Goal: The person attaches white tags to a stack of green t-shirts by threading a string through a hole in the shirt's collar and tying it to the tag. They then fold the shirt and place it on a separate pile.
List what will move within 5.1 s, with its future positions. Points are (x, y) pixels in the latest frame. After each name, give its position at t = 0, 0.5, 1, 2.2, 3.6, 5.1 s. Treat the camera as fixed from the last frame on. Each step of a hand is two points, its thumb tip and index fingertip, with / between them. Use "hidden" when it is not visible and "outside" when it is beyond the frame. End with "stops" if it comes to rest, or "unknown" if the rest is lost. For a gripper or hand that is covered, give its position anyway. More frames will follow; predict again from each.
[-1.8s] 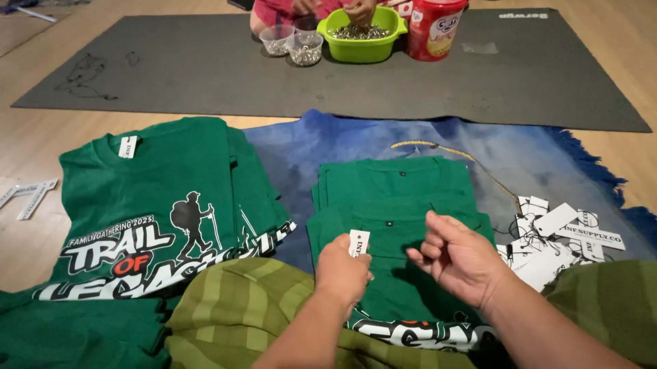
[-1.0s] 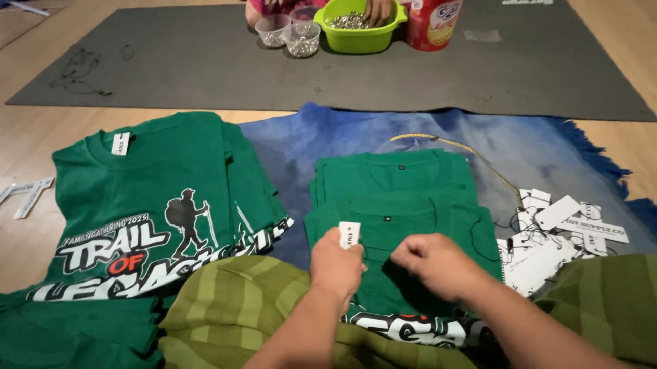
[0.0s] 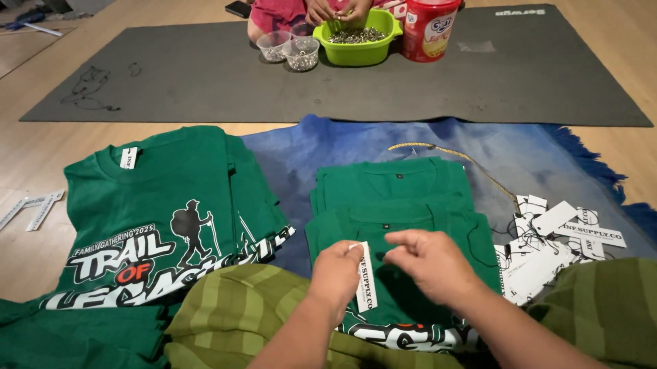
white paper hang tag: (365, 277) (382, 289) (386, 298) (387, 297) hidden hidden
black tag string: (382, 254) (370, 254) (369, 258) (369, 262) (370, 262) (407, 230)
left hand: (356, 250)/(365, 248) (365, 258)/(374, 256) (367, 264)/(378, 264) (372, 269)/(376, 276) (363, 264)/(371, 266) (368, 261)/(369, 243)
right hand: (393, 258)/(389, 243) (383, 263)/(387, 267) (378, 266)/(377, 263) (380, 271)/(368, 263) (383, 268)/(378, 268) (415, 234)/(413, 232)

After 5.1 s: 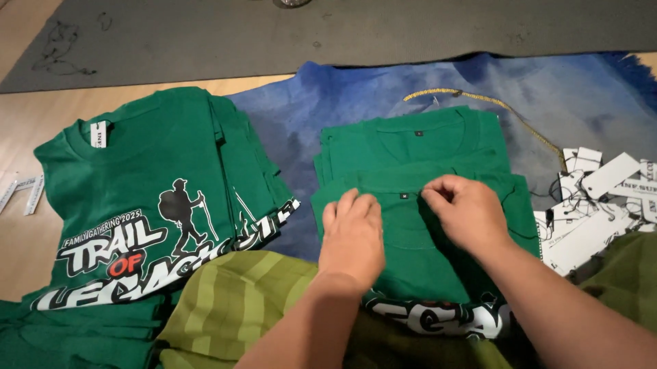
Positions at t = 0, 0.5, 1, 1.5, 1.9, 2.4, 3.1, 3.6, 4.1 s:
white paper hang tag: hidden hidden hidden hidden hidden hidden hidden (479, 251) (436, 218)
black tag string: (421, 195) (407, 189) (409, 186) (409, 186) (407, 187) (401, 189) (400, 187) (385, 181) (381, 214)
left hand: (376, 231)/(377, 212) (398, 191)/(401, 181) (399, 192)/(403, 184) (401, 188)/(401, 188) (405, 186)/(397, 192) (399, 191)/(402, 188) (395, 192)/(396, 185) (367, 168)/(374, 166) (367, 223)/(368, 233)
right hand: (430, 199)/(428, 196) (417, 194)/(417, 191) (419, 192)/(418, 187) (419, 193)/(418, 188) (416, 192)/(415, 190) (410, 192)/(408, 189) (409, 194)/(411, 188) (415, 194)/(408, 180) (441, 209)/(442, 197)

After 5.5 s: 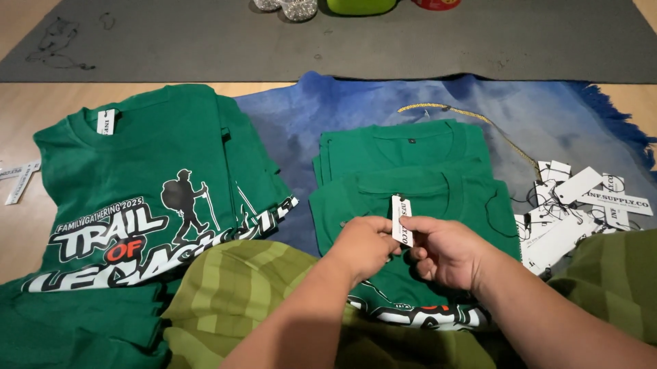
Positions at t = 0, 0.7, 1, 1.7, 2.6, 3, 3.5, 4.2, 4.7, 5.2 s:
white paper hang tag: (401, 220) (411, 217) (396, 221) (411, 200) (420, 196) (406, 196) (406, 201) (400, 202) (394, 199) (397, 195)
black tag string: (398, 199) (371, 220) (348, 219) hidden hidden (350, 219) stops
left hand: (391, 245)/(401, 236) (372, 243)/(375, 236) (392, 252)/(395, 261) (369, 239)/(382, 215) (384, 226)/(377, 240) (410, 243)/(401, 248) (417, 243)/(414, 241) (414, 243)/(405, 248) (412, 241)/(404, 244) (413, 243)/(413, 230)
right hand: (400, 225)/(408, 228) (414, 219)/(412, 222) (399, 223)/(401, 234) (406, 202)/(414, 206) (413, 201)/(418, 205) (408, 207)/(423, 190) (412, 196)/(407, 207) (408, 206)/(406, 205) (399, 215)/(402, 210) (414, 213)/(408, 205)

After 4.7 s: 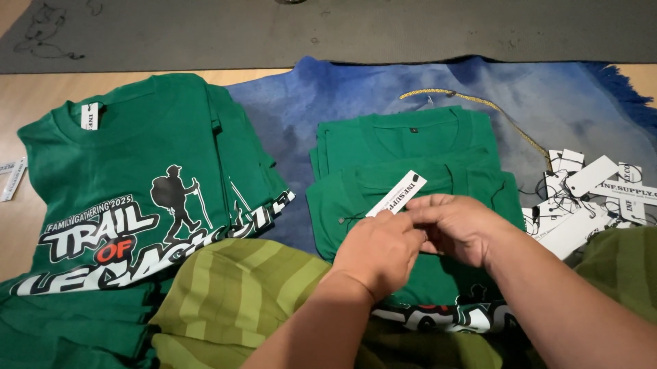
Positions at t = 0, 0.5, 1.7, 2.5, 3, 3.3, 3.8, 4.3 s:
white paper hang tag: (397, 197) (401, 193) (399, 212) (414, 205) (408, 198) (408, 212) stops
black tag string: (494, 197) (494, 197) (494, 197) (494, 197) (494, 197) (494, 197) (509, 190) (519, 186)
left hand: (417, 242)/(408, 244) (417, 244)/(417, 230) (379, 227)/(386, 212) (394, 240)/(398, 229) (404, 235)/(405, 239) (399, 229)/(398, 229) (352, 198)/(360, 169) (359, 199)/(354, 176)
right hand: (403, 213)/(406, 207) (419, 210)/(412, 201) (421, 202)/(425, 192) (415, 204)/(415, 186) (411, 204)/(412, 185) (424, 228)/(422, 229) (481, 199)/(480, 161) (542, 180)/(547, 171)

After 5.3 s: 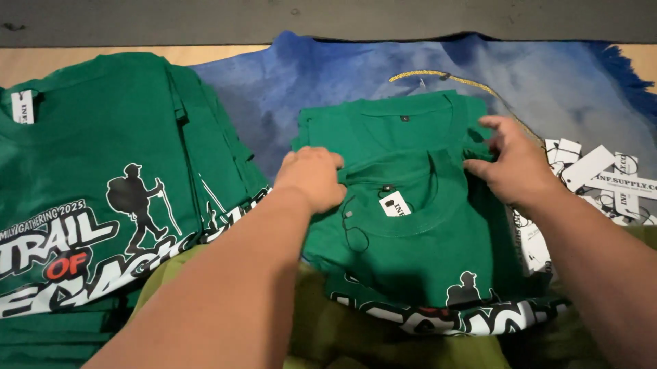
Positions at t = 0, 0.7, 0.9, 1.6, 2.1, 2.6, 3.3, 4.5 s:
white paper hang tag: (395, 205) (411, 184) (411, 186) (412, 190) (412, 189) (331, 128) (27, 85) (45, 98)
black tag string: (355, 232) (388, 208) (385, 208) (386, 212) (386, 213) (322, 172) outside outside
green printed t-shirt: (416, 246) (418, 244) (415, 239) (420, 249) (420, 248) (337, 216) (23, 177) (67, 176)
left hand: (334, 188)/(336, 168) (325, 175)/(331, 175) (338, 214)/(327, 194) (355, 234)/(350, 229) (362, 242)/(354, 225) (280, 188)/(278, 160) outside (78, 204)/(26, 158)
right hand: (470, 170)/(484, 124) (496, 163)/(499, 155) (482, 210)/(485, 207) (477, 235)/(472, 214) (470, 249)/(477, 226) (386, 175)/(390, 139) (87, 136)/(125, 76) (137, 224)/(170, 162)

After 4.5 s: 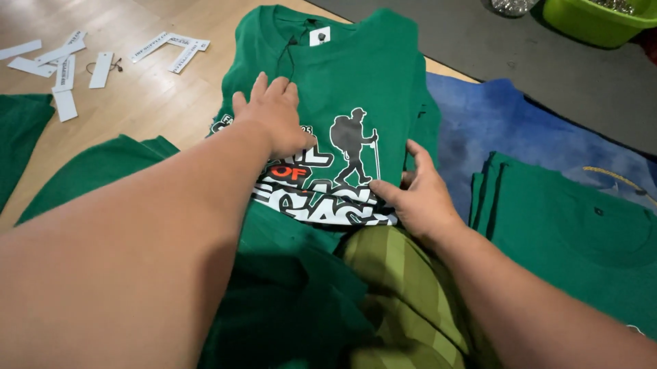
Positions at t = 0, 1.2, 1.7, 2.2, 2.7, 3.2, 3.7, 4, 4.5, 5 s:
green printed t-shirt: (580, 256) (580, 256) (580, 256) (580, 256) (580, 256) (580, 256) (584, 288) (594, 307) (612, 339) (632, 354)
left hand: (313, 142)/(291, 87) (599, 361)/(603, 345) (521, 260)/(529, 242) (517, 266)/(491, 226) (521, 347)/(517, 343) (527, 351)/(525, 341) (563, 325)/(554, 330) (550, 343)/(543, 342) outside outside/(594, 368)
right hand: (366, 186)/(403, 147) (600, 296)/(590, 301) (619, 360)/(621, 347) outside/(557, 315) outside/(560, 348) outside outside outside outside outside

